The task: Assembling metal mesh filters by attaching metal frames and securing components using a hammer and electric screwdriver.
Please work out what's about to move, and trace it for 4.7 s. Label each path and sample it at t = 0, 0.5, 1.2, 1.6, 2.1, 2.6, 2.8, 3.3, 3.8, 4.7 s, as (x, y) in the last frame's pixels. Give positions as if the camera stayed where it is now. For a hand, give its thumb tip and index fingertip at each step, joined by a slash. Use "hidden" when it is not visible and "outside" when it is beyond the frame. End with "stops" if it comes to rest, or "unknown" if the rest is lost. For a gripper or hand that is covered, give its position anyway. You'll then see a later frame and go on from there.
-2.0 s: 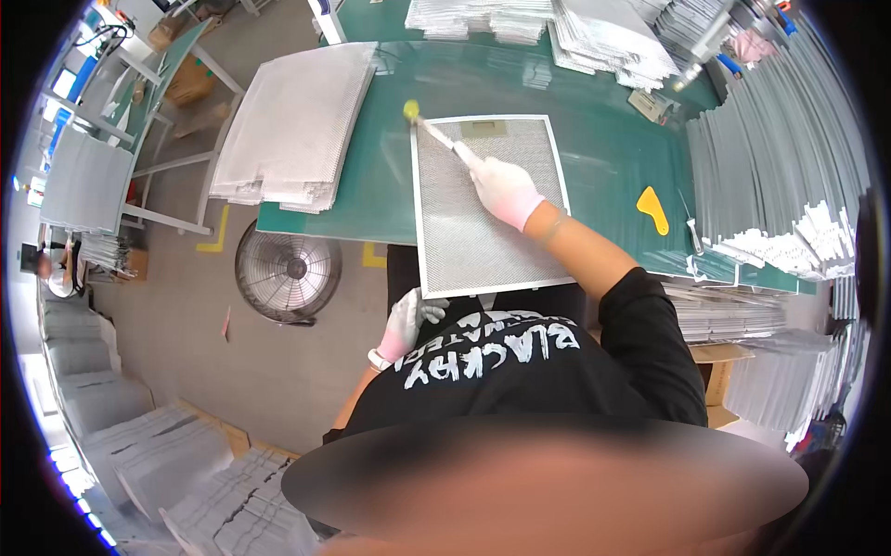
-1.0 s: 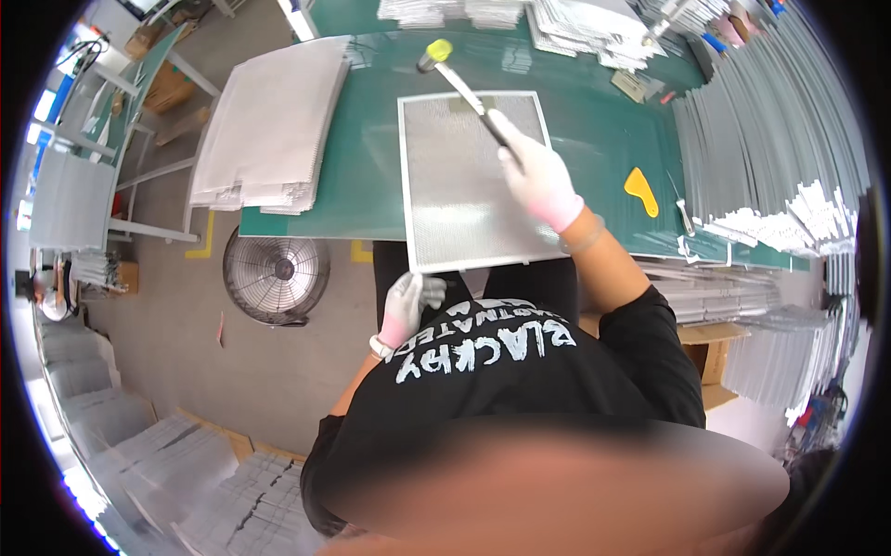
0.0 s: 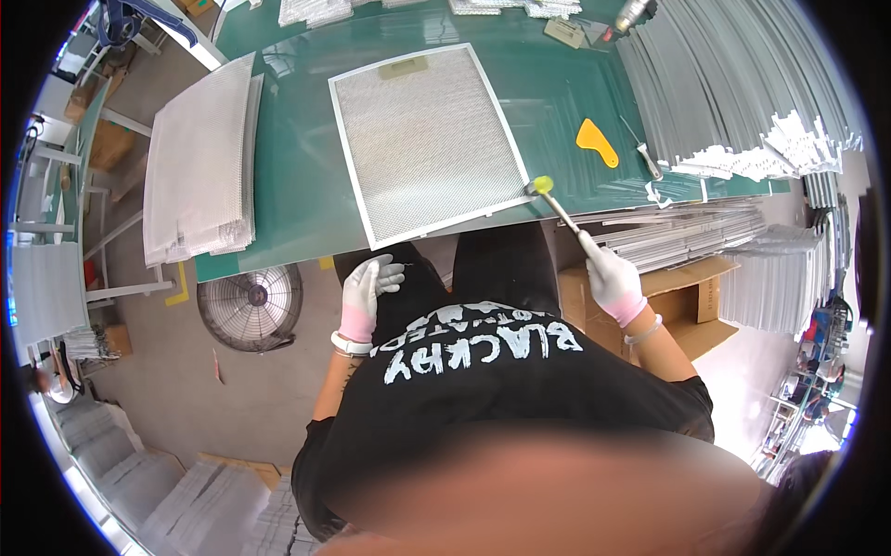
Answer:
framed metal mesh filter: (425, 142) (425, 142) (425, 168) (379, 152) (357, 115) (357, 120) (349, 121) (380, 138) (530, 167) hidden
mallet with yellow-green head and black grip: (578, 232) (456, 255) (572, 180) (628, 152) (775, 160) (665, 178) (778, 173) (557, 148) (553, 140) (544, 122)
left hand: (374, 262)/(389, 256) (372, 264)/(383, 255) (363, 254)/(377, 239) (433, 189)/(445, 158) (511, 139)/(490, 88) (509, 137)/(484, 111) (506, 135)/(482, 110) (457, 163)/(433, 154) (216, 183)/(222, 147) (237, 196)/(205, 196)
right hand: (595, 262)/(590, 231) (491, 272)/(466, 254) (576, 221)/(583, 188) (617, 198)/(630, 157) (730, 197)/(749, 144) (675, 228)/(677, 179) (743, 225)/(755, 173) (583, 196)/(585, 149) (695, 220)/(691, 207) unknown

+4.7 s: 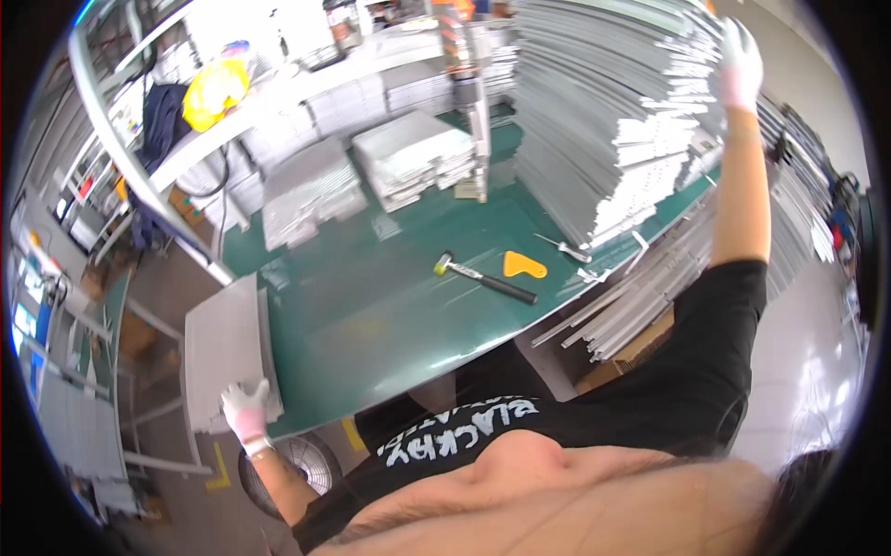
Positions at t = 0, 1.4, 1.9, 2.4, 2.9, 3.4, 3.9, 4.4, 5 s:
fine grey notched mesh sheet: (226, 350) (355, 321) (360, 318) (367, 318) (367, 318) (367, 318) (367, 318) (367, 318) hidden
silver notched mesh sheet: hidden (298, 194) (291, 184) (302, 185) (302, 199) (300, 221) (303, 257) (361, 320) (370, 318)
left hand: (265, 381)/(239, 380) (373, 365)/(342, 344) (374, 362)/(347, 341) (373, 361)/(347, 342) (373, 356)/(348, 334) (372, 354)/(348, 334) (359, 356)/(343, 336) (339, 383)/(319, 370) (346, 359)/(318, 348)
right hand: (741, 41)/(738, 22) (374, 274)/(371, 265) (326, 165)/(323, 148) (334, 146)/(326, 129) (342, 151)/(338, 144) (332, 182)/(326, 176) (372, 197)/(361, 189) (455, 314)/(441, 300) (433, 330)/(426, 304)

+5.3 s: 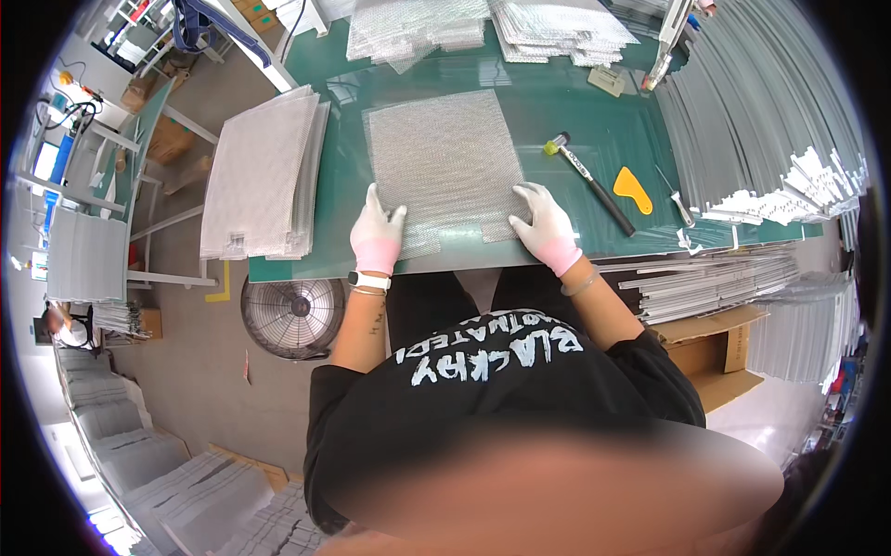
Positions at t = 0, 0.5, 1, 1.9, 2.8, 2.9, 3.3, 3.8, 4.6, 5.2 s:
silver notched mesh sheet: (561, 18) (561, 18) (561, 18) outside (566, 7) (563, 14) (408, 145) (383, 167) (466, 166) (457, 166)
left hand: (403, 209)/(372, 185) (403, 210)/(371, 186) (398, 205)/(380, 170) (412, 228)/(397, 187) (417, 214)/(399, 190) (418, 212)/(397, 184) (405, 250)/(391, 217) (375, 270)/(364, 244) (432, 209)/(391, 172) (429, 216)/(392, 182)
right hand: (514, 218)/(518, 187) (514, 223)/(517, 193) (526, 179)/(522, 160) (618, 8)/(631, 6) (610, 46)/(651, 31) (595, 69)/(639, 40) (485, 260)/(491, 205) (501, 261)/(515, 263) (527, 191)/(539, 150) unknown

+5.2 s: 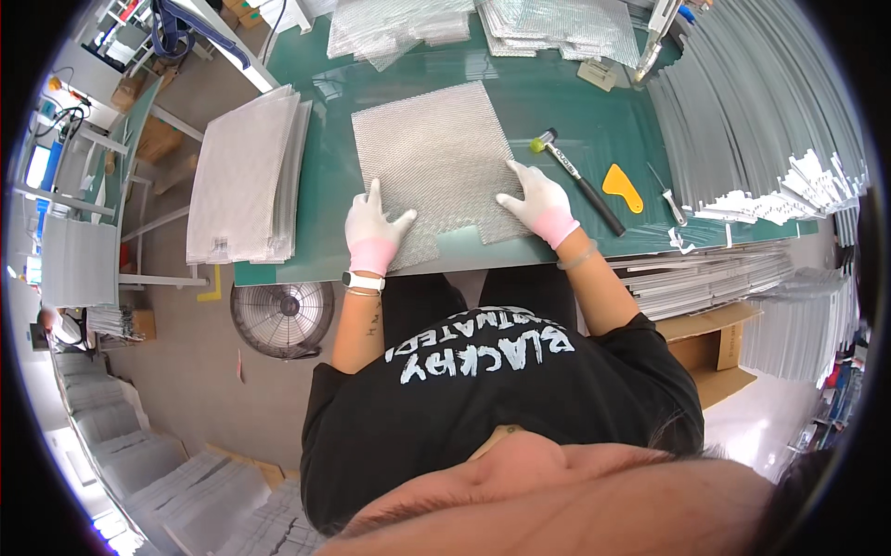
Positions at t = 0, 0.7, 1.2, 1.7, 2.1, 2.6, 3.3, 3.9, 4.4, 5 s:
silver notched mesh sheet: (437, 167) (433, 163) (451, 198) stops
small grey-green latch plate: hidden (600, 73) (594, 76) (531, 217) (459, 307) (457, 313) (475, 299) (448, 321) (455, 319) (449, 329)
left hand: (413, 215)/(375, 181) (411, 213)/(371, 181) (423, 250)/(396, 209) (426, 295)/(442, 297) (450, 301)/(452, 294) (439, 276)/(452, 283) (437, 286)/(453, 284) (427, 307)/(388, 272) (420, 302)/(392, 275) (407, 295)/(393, 273)

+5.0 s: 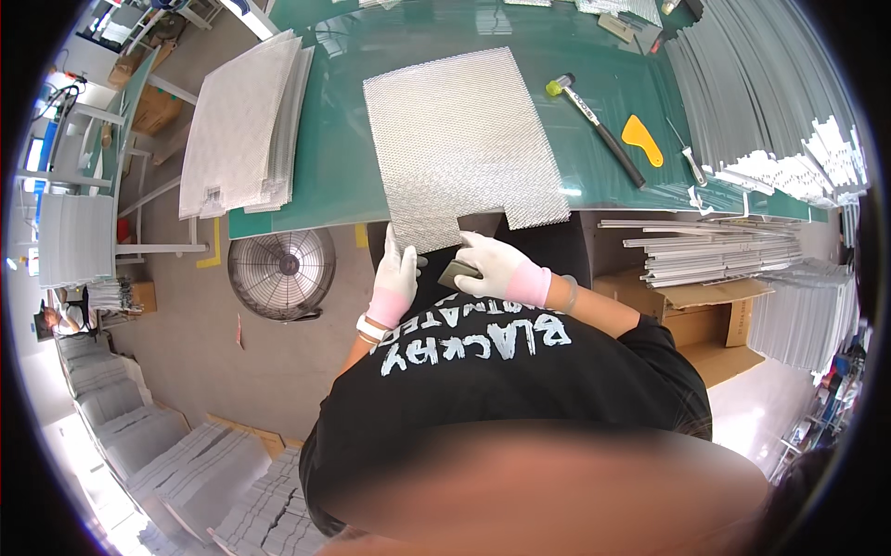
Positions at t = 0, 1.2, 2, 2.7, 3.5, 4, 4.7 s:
small grey-green latch plate: (458, 275) (515, 103) (494, 243) (499, 242) (490, 242) (485, 239) (483, 238)
left hand: (412, 245)/(397, 222) (406, 189)/(378, 160) (459, 244)/(466, 228) (449, 237)/(462, 229) (453, 243)/(460, 241) (471, 238)/(479, 246) (462, 240)/(475, 238)
right hand: (461, 280)/(470, 269) (521, 96)/(519, 94) (502, 236)/(493, 242) (504, 237)/(498, 240) (499, 236)/(493, 244) (495, 234)/(491, 248) (511, 224)/(507, 229)

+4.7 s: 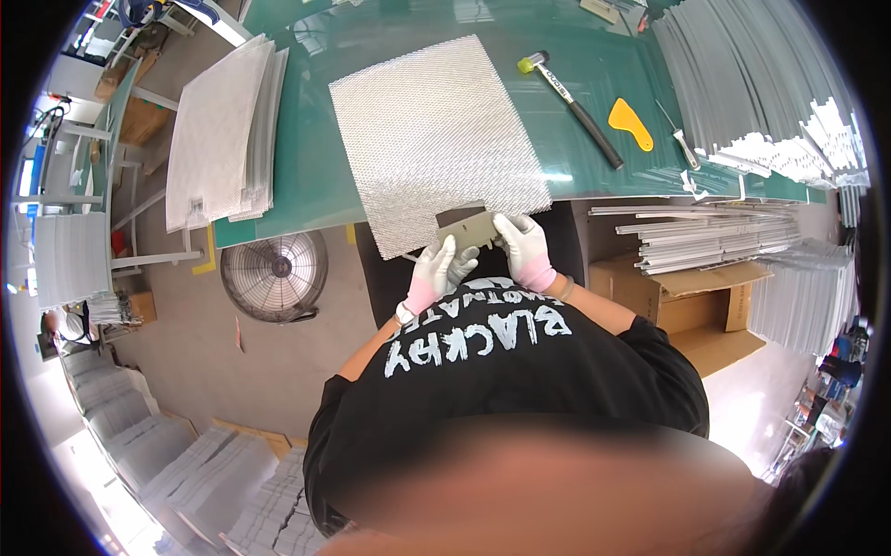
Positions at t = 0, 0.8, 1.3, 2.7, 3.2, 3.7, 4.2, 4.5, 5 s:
silver notched mesh sheet: (434, 139) (459, 62) (458, 65) (465, 170) (451, 102) stops
small grey-green latch plate: (468, 232) (446, 133) (462, 142) (526, 239) (481, 166) (472, 164) stops
long aluminium frame strip: hidden hidden hidden hidden hidden (695, 223) (591, 206) (544, 287) (576, 311)
left hand: (448, 235)/(461, 232) (494, 234)/(508, 220) (454, 118)/(442, 79) (508, 224)/(516, 185) (473, 155)/(495, 136) (505, 272)/(517, 264) (412, 197)/(438, 172) (248, 244)/(318, 224) (396, 257)/(393, 228)
right hand: (497, 216)/(493, 222) (493, 226)/(480, 225) (450, 232)/(435, 233) (526, 218)/(518, 222) (552, 229)/(552, 213) (594, 230)/(593, 229) (560, 240)/(546, 238) (765, 250)/(755, 248) (596, 71)/(584, 79)

